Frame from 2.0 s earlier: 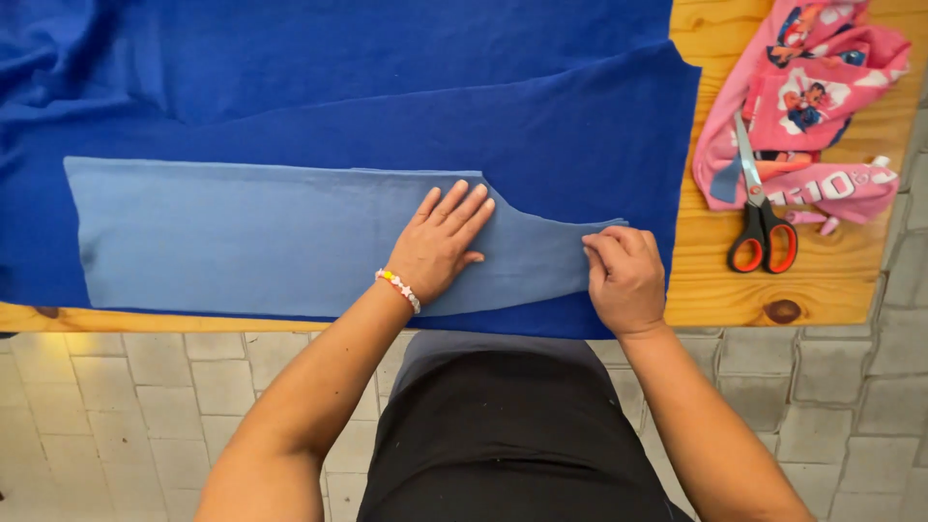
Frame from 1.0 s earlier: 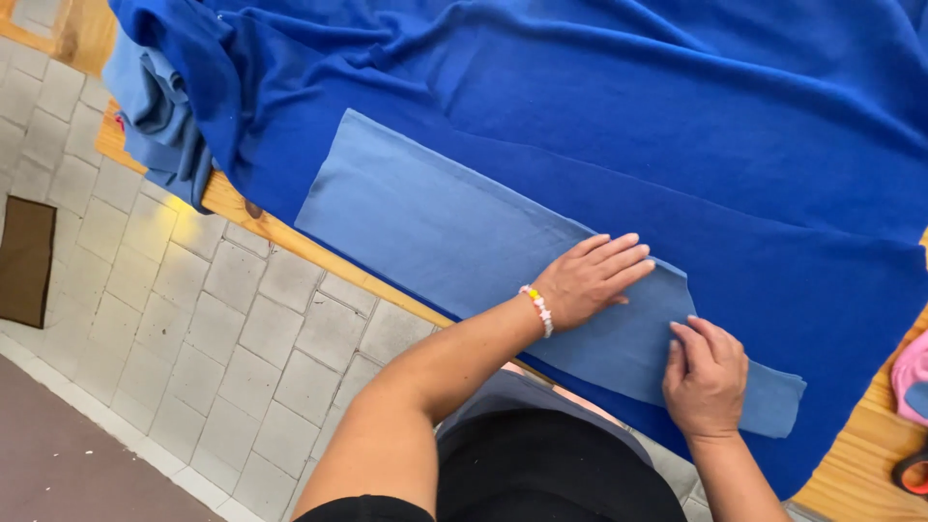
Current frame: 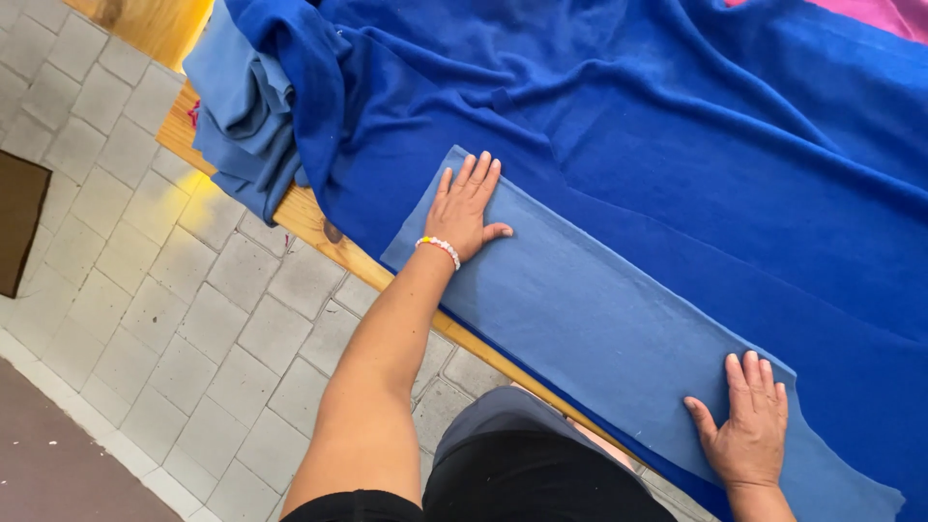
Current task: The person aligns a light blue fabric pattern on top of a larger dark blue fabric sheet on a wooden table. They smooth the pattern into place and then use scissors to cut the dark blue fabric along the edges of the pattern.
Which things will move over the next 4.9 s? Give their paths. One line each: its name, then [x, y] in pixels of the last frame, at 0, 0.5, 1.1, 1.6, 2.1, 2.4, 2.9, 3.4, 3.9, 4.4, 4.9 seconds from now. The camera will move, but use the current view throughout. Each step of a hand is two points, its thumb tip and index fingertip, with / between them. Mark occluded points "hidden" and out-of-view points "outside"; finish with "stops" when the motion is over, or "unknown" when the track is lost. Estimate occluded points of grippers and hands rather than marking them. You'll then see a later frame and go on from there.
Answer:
light blue fabric pattern: [609, 334] [607, 326] [587, 323] [608, 335] [635, 346] [623, 344] [624, 353] [632, 354] [613, 330] [597, 324] [590, 321]
left hand: [513, 228]/[497, 162] [481, 236]/[462, 164] [485, 272]/[475, 199] [592, 382]/[607, 304] [618, 417]/[632, 336] [611, 413]/[628, 336] [637, 425]/[658, 344] [629, 371]/[618, 300] [457, 273]/[426, 220] [407, 254]/[391, 241] [390, 252]/[383, 247]
right hand: [690, 398]/[733, 357] [691, 397]/[732, 356] [672, 411]/[746, 362] [725, 469]/[811, 423] [806, 508]/[897, 472] [811, 521]/[897, 482] outside/[893, 486] [793, 503]/[871, 448] [745, 467]/[816, 414] [735, 460]/[804, 412] [736, 461]/[803, 414]

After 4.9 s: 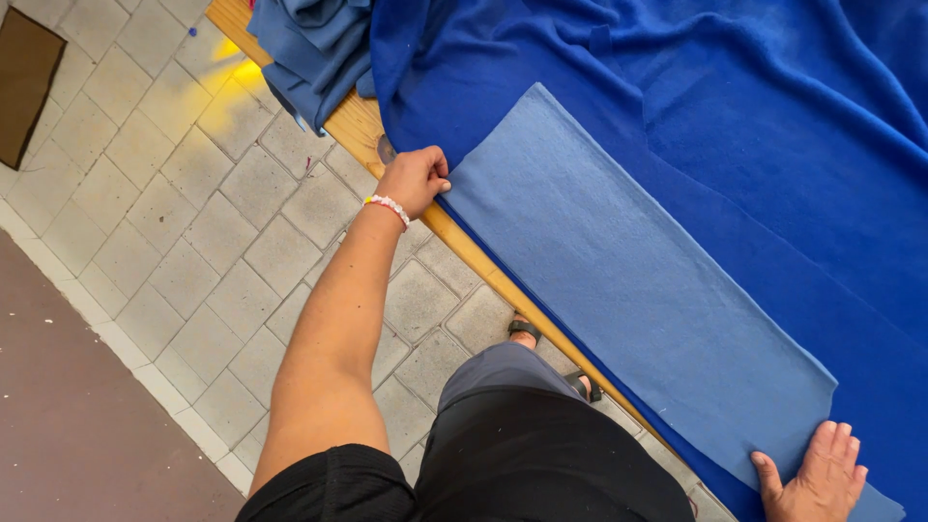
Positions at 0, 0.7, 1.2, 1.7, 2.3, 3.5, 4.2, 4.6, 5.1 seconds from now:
light blue fabric pattern: [642, 293] [649, 292] [662, 285] [680, 293] [668, 301] [687, 317] [770, 372] stops
left hand: [446, 185]/[440, 178] [517, 208]/[506, 132] [534, 179]/[537, 103] [556, 170]/[569, 101] [521, 108]/[513, 97] [565, 226]/[561, 144] outside outside outside
right hand: [754, 453]/[832, 422] [758, 453]/[836, 422] [759, 454]/[835, 423] [763, 454]/[837, 423] [762, 449]/[836, 421] [760, 469]/[852, 453] outside outside outside

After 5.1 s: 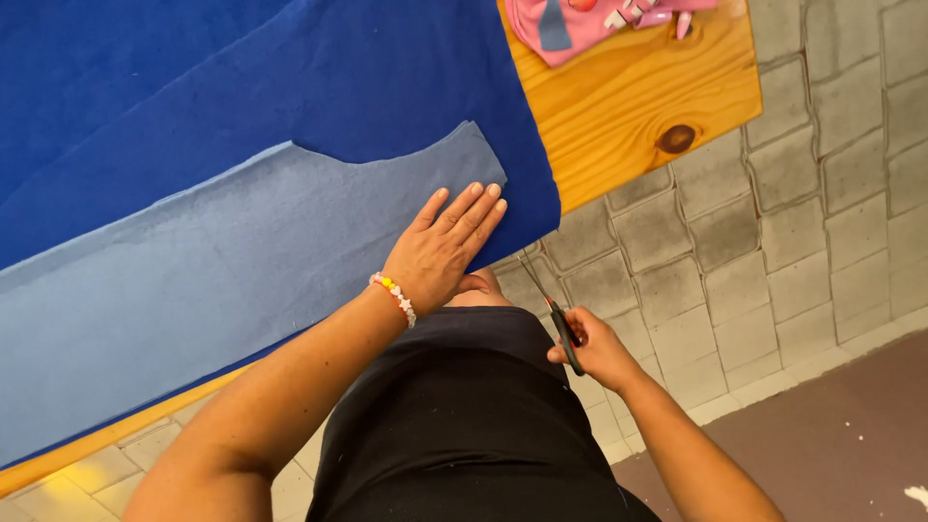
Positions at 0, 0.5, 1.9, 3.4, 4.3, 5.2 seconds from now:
black and red scissors: [554, 307] [551, 296] [540, 284] [521, 264] [517, 248] [525, 233]
left hand: [487, 294]/[504, 204] [480, 298]/[500, 225] [484, 304]/[513, 259] [480, 286]/[513, 267] [477, 277]/[484, 177] [485, 190]/[497, 153]
right hand: [544, 362]/[559, 335] [534, 345]/[552, 319] [522, 326]/[545, 322] [496, 298]/[515, 305] [488, 273]/[506, 287] [510, 270]/[527, 282]

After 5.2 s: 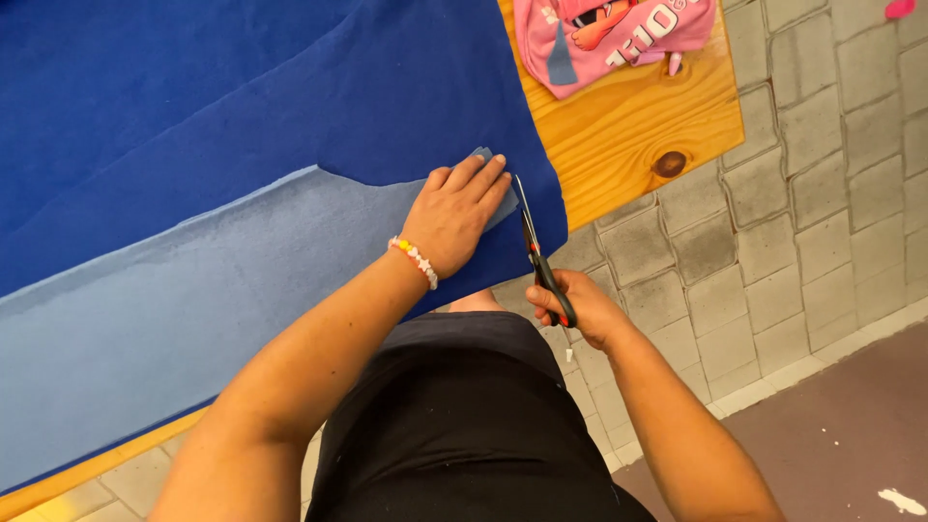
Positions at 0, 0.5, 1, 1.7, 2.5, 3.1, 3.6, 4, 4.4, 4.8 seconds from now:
black and red scissors: [535, 252] [546, 262] [546, 258] [542, 246] [535, 234] [532, 220] [531, 213] [525, 204] [523, 199] [522, 195]
left hand: [498, 212]/[509, 177] [505, 191]/[500, 195] [505, 193]/[514, 172] [502, 250]/[506, 202] [507, 254]/[507, 206] [506, 256]/[506, 207] [504, 254]/[506, 206] [502, 253]/[507, 207] [502, 253]/[507, 212] [504, 254]/[500, 226]
right hand: [521, 287]/[535, 298] [536, 299]/[551, 307] [536, 297]/[554, 305] [530, 284]/[555, 293] [525, 270]/[550, 286] [525, 258]/[549, 275] [522, 249]/[548, 266] [517, 240]/[543, 256] [516, 235]/[542, 251] [515, 234]/[544, 248]

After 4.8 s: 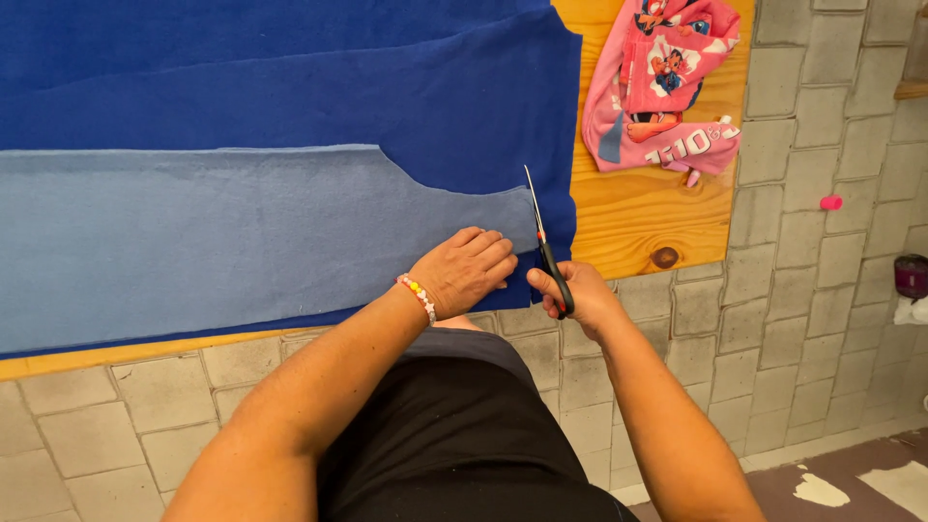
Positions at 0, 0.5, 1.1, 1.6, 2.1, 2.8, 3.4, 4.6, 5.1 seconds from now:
black and red scissors: [541, 238] [541, 231] [543, 229] [578, 325] [611, 233] [587, 169] [585, 165] [562, 173] [558, 179]
left hand: [511, 283]/[515, 257] [510, 281]/[517, 256] [511, 282]/[516, 256] [508, 282]/[512, 257] [520, 290]/[525, 228] [558, 284]/[532, 208] stops
right hand: [525, 270]/[543, 291] [524, 263]/[542, 284] [525, 262]/[539, 283] [567, 355]/[583, 373] [624, 279]/[653, 266] [624, 203]/[641, 161] [624, 196]/[638, 155] [602, 205]/[618, 159] [599, 211]/[619, 176]

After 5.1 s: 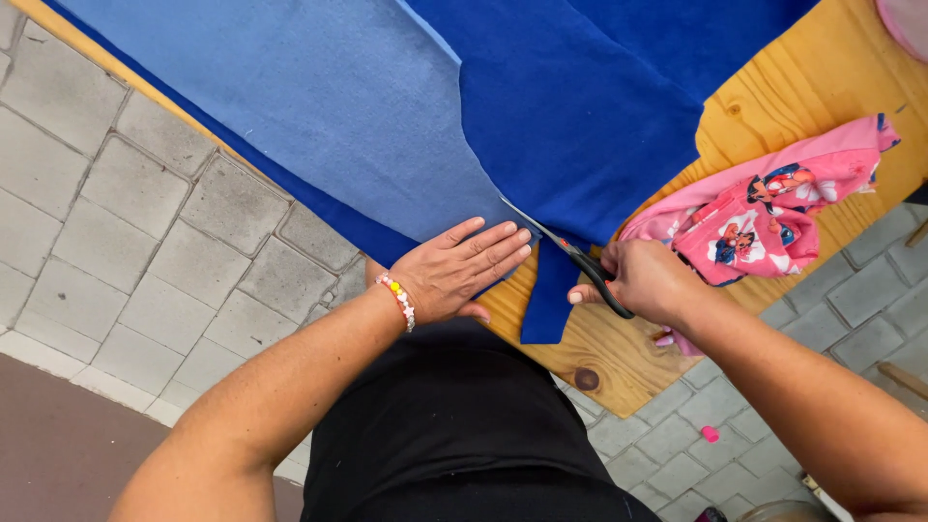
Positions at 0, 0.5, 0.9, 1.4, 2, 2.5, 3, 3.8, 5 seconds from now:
black and red scissors: [566, 246] [554, 243] [546, 242] [534, 246] [517, 232] [507, 225] [492, 215] [471, 196] [458, 185]
left hand: [491, 327]/[528, 251] [492, 327]/[529, 254] [482, 331]/[517, 260] [397, 254]/[449, 181] [394, 252]/[445, 182] [390, 252]/[442, 182] [381, 253]/[437, 178] [364, 178]/[413, 82] [368, 179]/[419, 86]
right hand: [571, 302]/[612, 290] [555, 299]/[598, 292] [539, 294]/[585, 286] [527, 298]/[571, 294] [508, 284]/[550, 290] [503, 277]/[537, 282] [473, 263]/[516, 273] [443, 242]/[487, 261] [417, 225]/[459, 258]

